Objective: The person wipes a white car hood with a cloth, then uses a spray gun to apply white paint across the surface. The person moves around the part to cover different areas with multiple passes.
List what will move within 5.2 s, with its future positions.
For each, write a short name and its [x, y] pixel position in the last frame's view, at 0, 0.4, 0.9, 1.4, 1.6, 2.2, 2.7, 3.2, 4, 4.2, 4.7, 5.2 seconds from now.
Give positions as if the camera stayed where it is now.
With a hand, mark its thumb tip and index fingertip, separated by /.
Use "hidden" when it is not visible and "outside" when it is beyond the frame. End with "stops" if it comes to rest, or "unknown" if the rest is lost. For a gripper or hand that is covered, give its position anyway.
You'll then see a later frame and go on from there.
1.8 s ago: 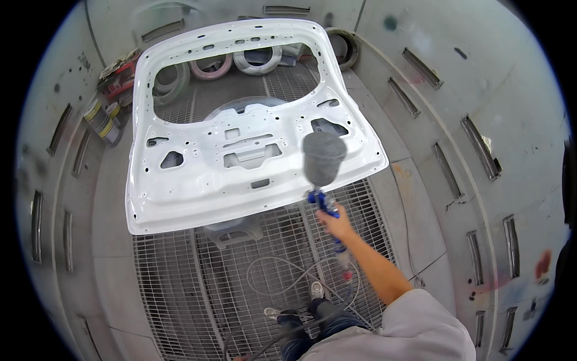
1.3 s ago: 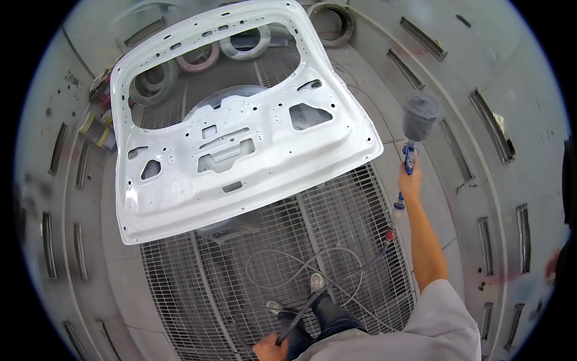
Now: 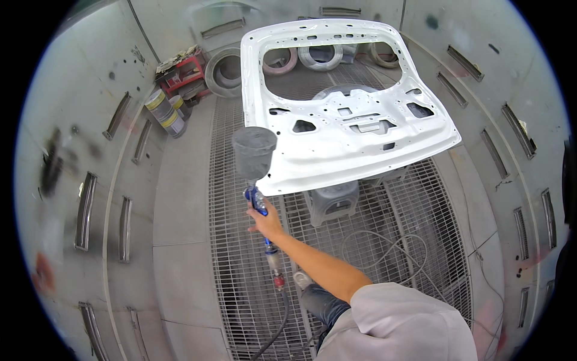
blue spray gun with grey cup: [252, 190] [301, 165] [291, 136] [241, 46] [238, 47] [244, 155] [231, 74] [232, 77] [238, 232] [225, 176] [216, 73] [238, 31]
grey air hose: [281, 329] [230, 305] [184, 226] [180, 152] [179, 150] [168, 167] [180, 146] [170, 148] [175, 161] [168, 157] [174, 127] [201, 99]
left hand: outside [174, 338]/[171, 339] [126, 220]/[126, 228] [139, 153]/[136, 161] [140, 147]/[137, 153] [150, 142]/[145, 142] [149, 129]/[149, 130] [145, 130]/[144, 132] [158, 139]/[153, 139] [159, 125]/[154, 127] [163, 101]/[158, 104] [185, 76]/[189, 76]
right hand: [250, 210]/[251, 196] [288, 178]/[291, 176] [281, 140]/[287, 140] [238, 49]/[237, 51] [235, 51]/[235, 53] [240, 156]/[241, 159] [226, 79]/[229, 80] [228, 81]/[228, 83] [236, 225]/[239, 229] [218, 175]/[226, 176] [212, 76]/[218, 78] [237, 33]/[245, 34]

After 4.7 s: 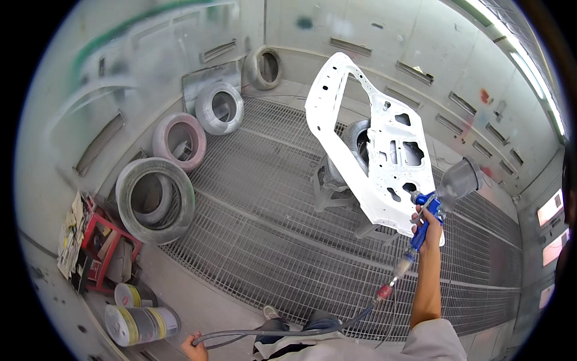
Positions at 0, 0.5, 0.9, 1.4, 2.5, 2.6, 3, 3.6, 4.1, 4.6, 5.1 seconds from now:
blue spray gun with grey cup: [430, 202] [397, 130] [358, 78] [342, 60] [347, 42] [346, 42] [329, 46] [303, 78] [266, 107] [231, 90] [191, 223]
grey air hose: [288, 333] [249, 271] [224, 221] [222, 145] [270, 91] [263, 92] [228, 101] [214, 109] [217, 131] [208, 131] [226, 173]
left hand: [195, 333]/[194, 345] [153, 262]/[155, 257] [142, 190]/[145, 193] [184, 106]/[178, 111] [248, 73]/[245, 75] [250, 74]/[247, 75] [256, 83]/[252, 84] [244, 91]/[240, 88] [240, 102]/[241, 102] [246, 124]/[247, 122] [260, 157]/[261, 152]
right hand: [425, 209]/[421, 207] [390, 132]/[387, 129] [356, 77]/[352, 79] [336, 62]/[340, 65] [348, 42]/[344, 43] [346, 42]/[342, 44] [329, 46]/[325, 50] [302, 78]/[297, 84] [263, 110]/[264, 117] [223, 82]/[230, 99] [181, 203]/[201, 224]

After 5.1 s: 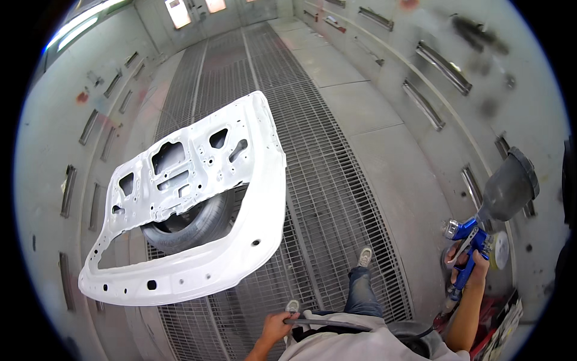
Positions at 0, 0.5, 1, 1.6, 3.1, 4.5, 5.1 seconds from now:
blue spray gun with grey cup: [474, 231] [367, 173] [317, 133] [288, 75] [193, 88] [91, 162] [101, 165]
grey air hose: [352, 326] [402, 272] [394, 207] [347, 121] [240, 79] [120, 144] [104, 169]
left hand: [298, 315]/[289, 321] [356, 293]/[355, 303] [364, 240]/[369, 252] [349, 152]/[350, 160] [257, 80]/[261, 82] [132, 139]/[134, 139] [111, 153]/[113, 151]
right hand: [479, 250]/[458, 239] [385, 178]/[372, 192] [329, 134]/[336, 140] [299, 77]/[288, 75] [198, 82]/[193, 90] [92, 156]/[92, 164] [97, 166]/[101, 168]

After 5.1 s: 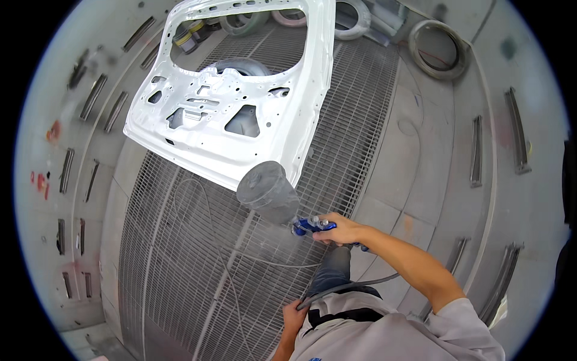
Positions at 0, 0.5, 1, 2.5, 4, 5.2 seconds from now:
blue spray gun with grey cup: [302, 225] [356, 97] [365, 3] [321, 84] [131, 105] outside
grey air hose: [352, 285] [399, 196] [424, 102] [350, 288] [158, 229] [186, 111]
left hand: [309, 300]/[303, 305] [361, 235]/[353, 243] [416, 154]/[409, 166] [342, 291]/[350, 298] [126, 235]/[124, 243] [128, 165]/[129, 165]
right hand: [316, 236]/[311, 228] [369, 110]/[366, 109] [379, 13]/[367, 7] [339, 88]/[329, 99] [128, 118]/[134, 117] [167, 5]/[172, 4]

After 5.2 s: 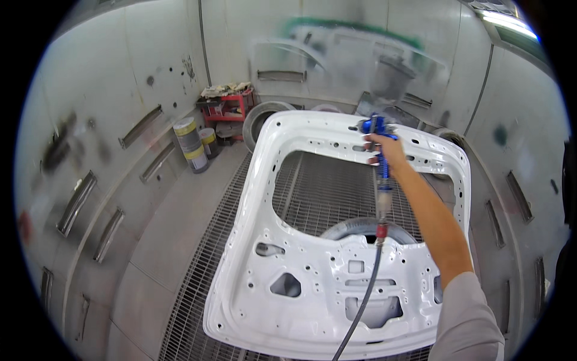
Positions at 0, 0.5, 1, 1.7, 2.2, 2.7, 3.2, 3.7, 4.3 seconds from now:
blue spray gun with grey cup: [378, 127] [323, 121] [427, 143] [472, 164] [347, 146] [375, 159] [457, 180] [417, 170] [300, 154]
grey air hose: [365, 302] [336, 270] [409, 274] [433, 279] [365, 285] [381, 287] [421, 296] [383, 331] [369, 327]
left hand: outside [279, 359]/[274, 356] [315, 340]/[309, 337] [323, 346]/[318, 342] outside outside outside outside outside
right hand: [370, 136]/[367, 136] [318, 132]/[319, 133] [423, 150]/[424, 153] [469, 173]/[475, 162] [345, 160]/[346, 163] [372, 171]/[373, 168] [452, 189]/[453, 190] [413, 183]/[413, 179] [306, 167]/[307, 162]

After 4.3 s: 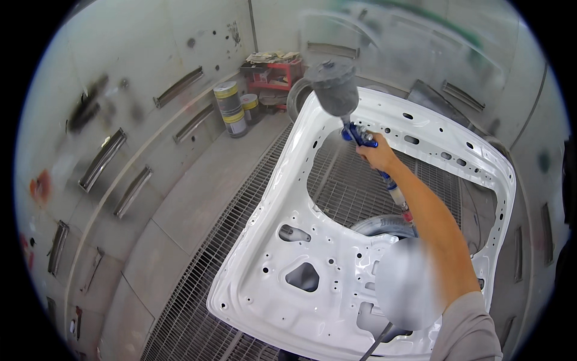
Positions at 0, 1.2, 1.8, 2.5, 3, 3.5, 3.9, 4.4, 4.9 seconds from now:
blue spray gun with grey cup: [353, 133] [272, 256] [508, 196] [498, 295] outside [511, 295] [490, 269] [412, 252] [350, 262]
grey air hose: [379, 341] [360, 360] [395, 292] [372, 335] outside outside outside outside outside
left hand: outside outside [324, 339]/[326, 339] [307, 353]/[309, 352] [290, 359]/[292, 358] outside outside outside outside
right hand: [358, 150]/[359, 143] [287, 283]/[282, 254] [503, 198]/[508, 196] [493, 292]/[496, 292] [472, 360]/[475, 360] [503, 305]/[508, 296] [486, 276]/[485, 275] [405, 262]/[404, 266] [345, 275]/[345, 279]

